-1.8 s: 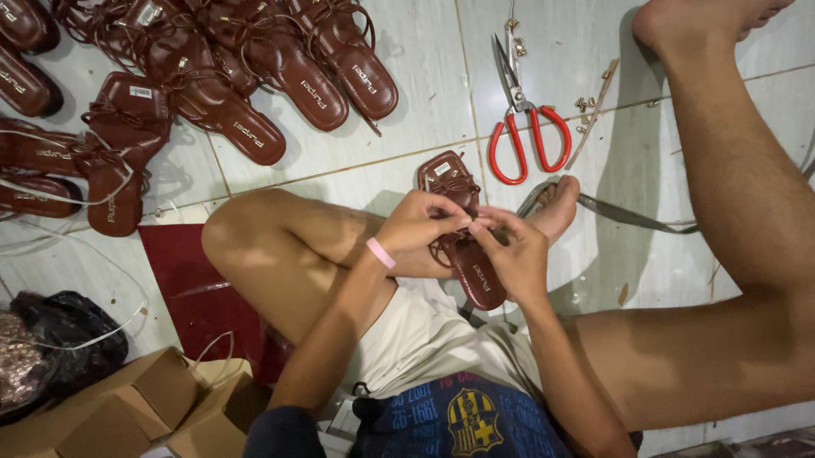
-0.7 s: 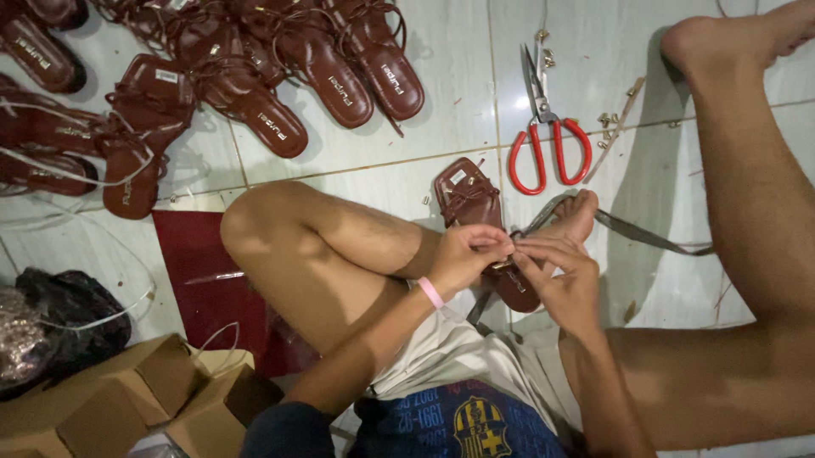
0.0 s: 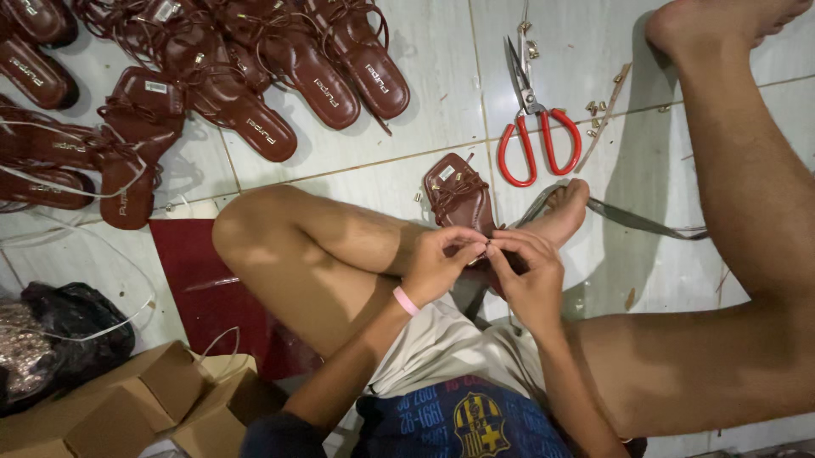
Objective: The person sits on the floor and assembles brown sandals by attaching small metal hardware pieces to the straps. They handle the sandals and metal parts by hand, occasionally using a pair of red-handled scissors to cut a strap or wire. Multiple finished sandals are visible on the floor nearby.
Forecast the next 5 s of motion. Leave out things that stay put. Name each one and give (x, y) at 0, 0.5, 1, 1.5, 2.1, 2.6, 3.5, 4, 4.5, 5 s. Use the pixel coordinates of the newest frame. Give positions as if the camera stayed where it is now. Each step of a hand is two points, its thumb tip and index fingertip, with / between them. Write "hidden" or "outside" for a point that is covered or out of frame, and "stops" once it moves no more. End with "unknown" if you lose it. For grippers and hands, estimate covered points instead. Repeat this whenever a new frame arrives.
left hand: (481, 247)/(483, 241) (484, 245)/(486, 237) (446, 206)/(445, 195) (405, 152)/(412, 146) (408, 154)/(411, 149) (466, 215)/(473, 212) (477, 235)/(480, 225) (479, 238)/(483, 229) (478, 243)/(482, 231) (491, 232)/(481, 231)
right hand: (490, 249)/(495, 243) (491, 250)/(499, 242) (492, 257)/(496, 249) (491, 259)/(497, 251) (490, 257)/(496, 249) (491, 241)/(496, 232) stops

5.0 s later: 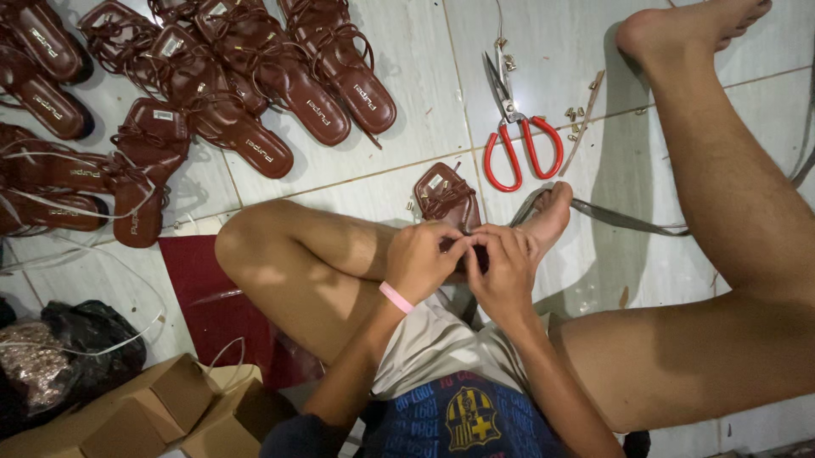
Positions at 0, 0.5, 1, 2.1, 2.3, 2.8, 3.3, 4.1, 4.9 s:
left hand: (469, 239)/(461, 240) (464, 250)/(459, 239) (454, 244)/(458, 236) (392, 207)/(388, 196) (408, 217)/(402, 204) (402, 207)/(402, 197) (453, 231)/(453, 222) (458, 228)/(459, 228) (465, 236)/(456, 236)

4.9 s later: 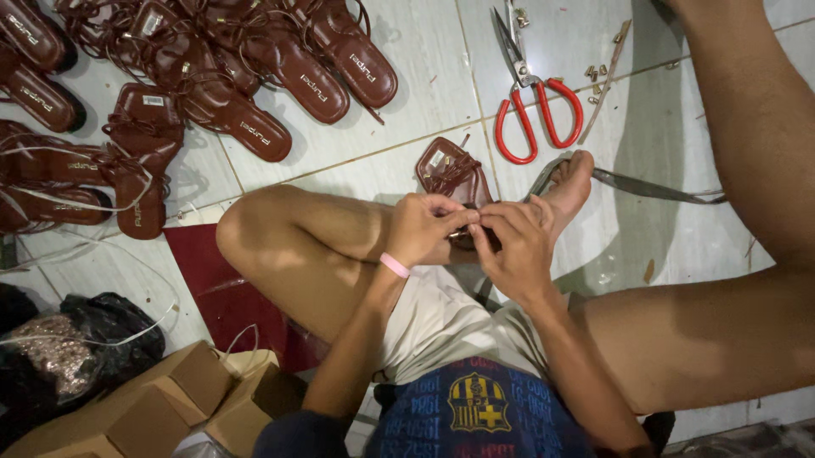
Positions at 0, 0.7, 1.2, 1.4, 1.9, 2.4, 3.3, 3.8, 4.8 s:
left hand: (472, 215)/(464, 215) (456, 216)/(458, 209) (458, 216)/(460, 211) (458, 217)/(460, 212) (455, 221)/(458, 216) (459, 222)/(460, 221) (459, 229)/(461, 227) stops
right hand: (474, 227)/(478, 222) (474, 223)/(478, 218) (471, 225)/(476, 220) (469, 227)/(474, 223) (469, 231)/(470, 223) (471, 235)/(475, 228) (473, 244)/(475, 237) (477, 247)/(476, 241) (470, 244)/(478, 238)

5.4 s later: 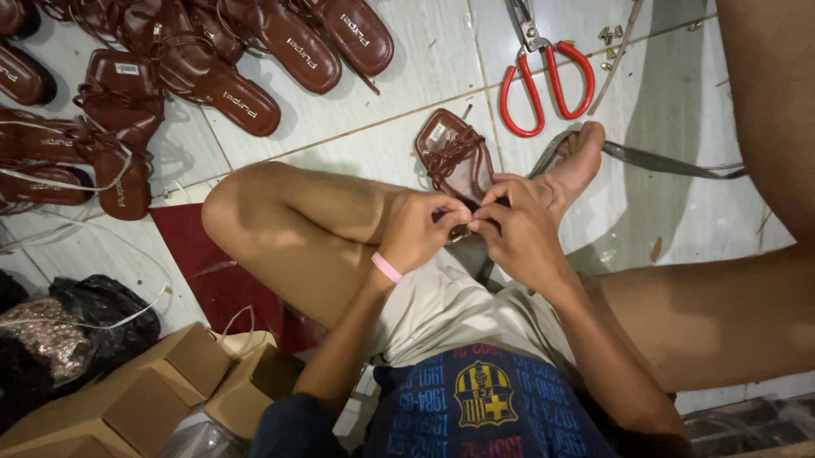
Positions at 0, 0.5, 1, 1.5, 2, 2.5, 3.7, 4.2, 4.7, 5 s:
left hand: (463, 212)/(464, 210) (465, 208)/(463, 206) (466, 208)/(464, 206) (466, 206)/(467, 206) (466, 208)/(467, 206) (465, 212)/(470, 210) (439, 142)/(436, 133) (432, 129)/(435, 125) (440, 161)/(440, 154) (455, 172)/(457, 166)
right hand: (475, 227)/(478, 222) (473, 226)/(480, 219) (472, 224)/(479, 220) (473, 218)/(480, 218) (474, 222)/(481, 215) (475, 228)/(481, 216) (470, 233)/(478, 192) (472, 226)/(477, 189) (475, 206)/(476, 193) (472, 204)/(478, 193)

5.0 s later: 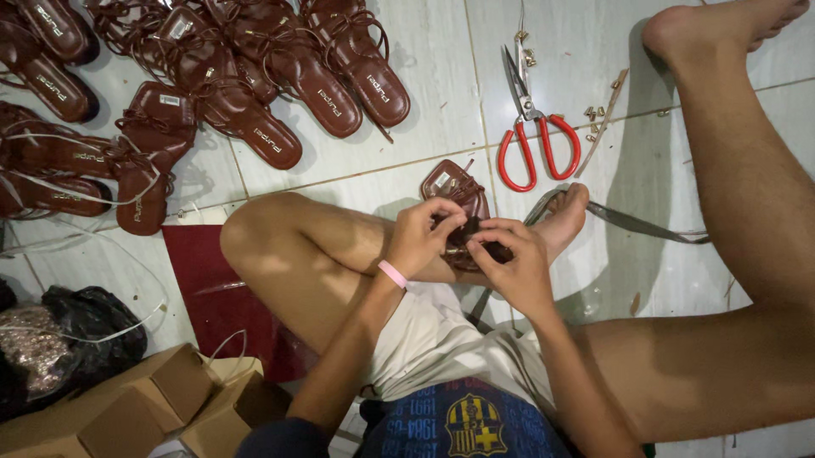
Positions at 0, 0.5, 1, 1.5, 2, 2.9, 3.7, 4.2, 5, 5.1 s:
left hand: (459, 215)/(460, 211) (467, 225)/(469, 224) (471, 232)/(472, 229) (476, 240)/(473, 238) (465, 243)/(471, 233) (483, 266)/(478, 240) (463, 256)/(474, 231) (471, 249)/(469, 232) (456, 230)/(453, 228) (459, 229)/(454, 227)

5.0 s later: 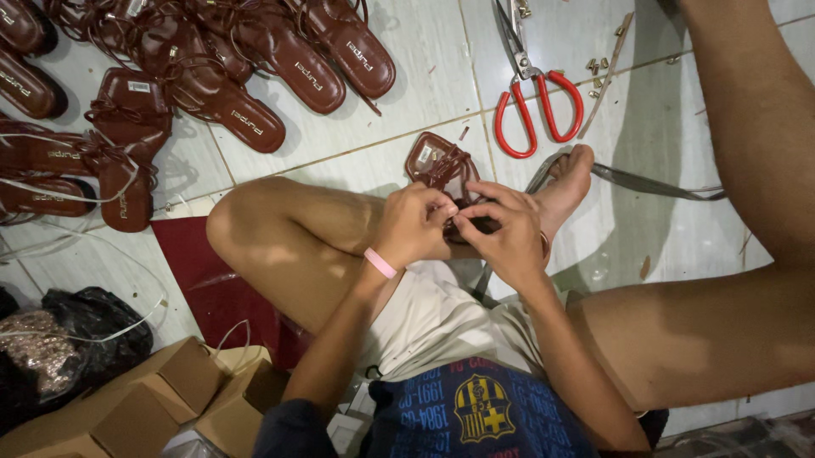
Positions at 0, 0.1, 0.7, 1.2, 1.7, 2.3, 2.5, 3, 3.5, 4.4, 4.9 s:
left hand: (451, 209)/(448, 206) (454, 207)/(449, 205) (454, 202)/(453, 197) (446, 200)/(448, 179) (448, 203)/(450, 176) (451, 203)/(451, 183) (454, 205)/(455, 184) (452, 206)/(451, 191) (453, 206)/(455, 194) (450, 206)/(445, 194) (452, 212)/(448, 204)

